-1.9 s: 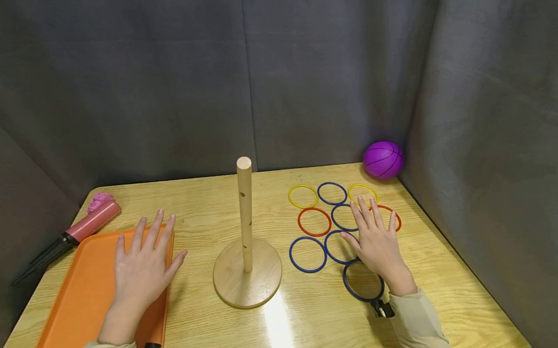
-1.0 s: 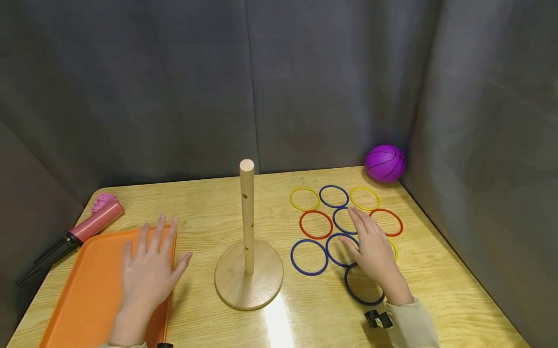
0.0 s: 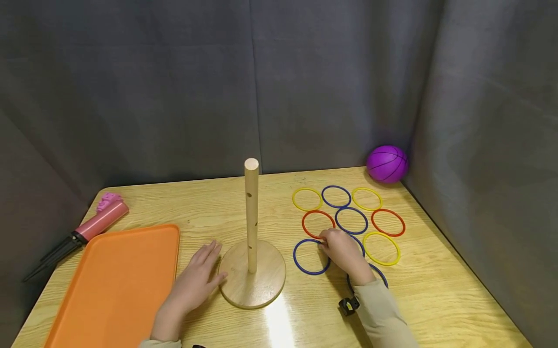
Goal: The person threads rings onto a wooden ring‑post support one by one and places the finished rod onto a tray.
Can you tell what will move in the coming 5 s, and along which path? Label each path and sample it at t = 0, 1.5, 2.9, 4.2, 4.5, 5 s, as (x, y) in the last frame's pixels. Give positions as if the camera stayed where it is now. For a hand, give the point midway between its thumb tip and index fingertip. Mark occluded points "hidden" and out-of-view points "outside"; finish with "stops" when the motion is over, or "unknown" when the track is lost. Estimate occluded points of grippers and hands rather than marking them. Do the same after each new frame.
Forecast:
blue plastic ring: (312, 256) (307, 258) (270, 182) (259, 230) (257, 244) (255, 262)
left hand: (229, 253) (233, 260) (236, 270) stops
right hand: (319, 241) (313, 237) (297, 176) (280, 217) (276, 230) (271, 243)

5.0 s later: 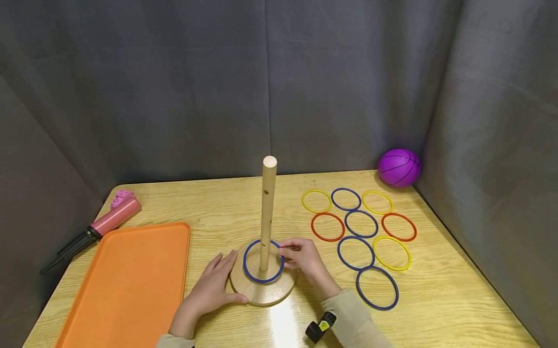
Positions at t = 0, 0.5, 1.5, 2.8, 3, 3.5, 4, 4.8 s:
blue plastic ring: (378, 288) (378, 288) (378, 288) (378, 288) (378, 288) (378, 288) (377, 289) (375, 277)
right hand: (280, 244) (278, 247) (283, 244) (360, 241) (368, 246) (379, 263) (381, 269) (380, 259)

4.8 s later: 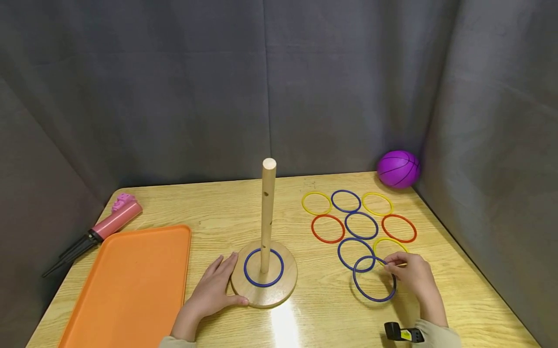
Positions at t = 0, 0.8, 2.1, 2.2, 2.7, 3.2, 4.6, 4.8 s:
blue plastic ring: (375, 278) (339, 229) (271, 187) (271, 190) (269, 223) (267, 249) (266, 267) (265, 267)
right hand: (380, 260) (349, 211) (288, 168) (287, 172) (283, 204) (278, 229) (277, 246) (281, 243)

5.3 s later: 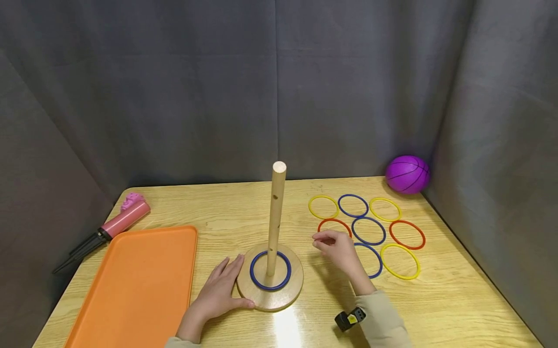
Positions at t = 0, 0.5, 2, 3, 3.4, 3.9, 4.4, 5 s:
blue plastic ring: (364, 260) (364, 260) (356, 264) (344, 242) (339, 229) (335, 210) (314, 194) (287, 181)
right hand: (312, 237) (339, 234) (358, 246) (353, 227) (350, 215) (349, 197) (336, 181) (316, 176)

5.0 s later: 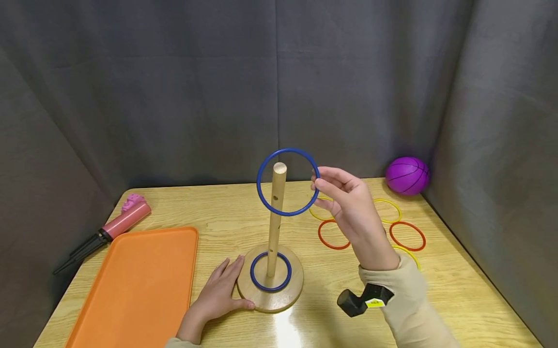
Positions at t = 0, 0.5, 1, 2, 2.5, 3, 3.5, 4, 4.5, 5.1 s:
blue plastic ring: (288, 182) (282, 194) (279, 210) (272, 258) (272, 268) stops
right hand: (316, 177) (308, 189) (302, 203) (287, 240) (285, 249) (284, 251) (284, 254) (285, 252) (293, 242) (326, 214)

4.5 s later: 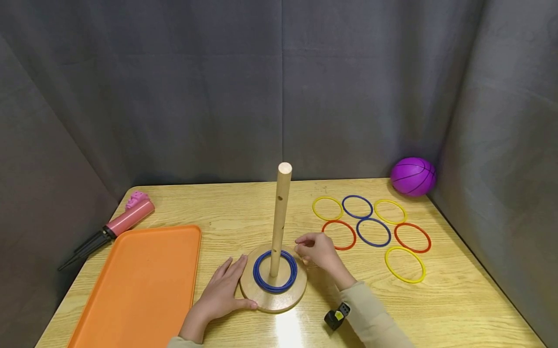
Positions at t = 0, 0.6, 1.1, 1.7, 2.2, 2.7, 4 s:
red plastic ring: (339, 235) (339, 235) (339, 235) (335, 239) (332, 243) (327, 237) (318, 193)
right hand: (296, 242) (330, 214) (339, 214) (338, 224) (338, 228) (336, 223) (334, 184)

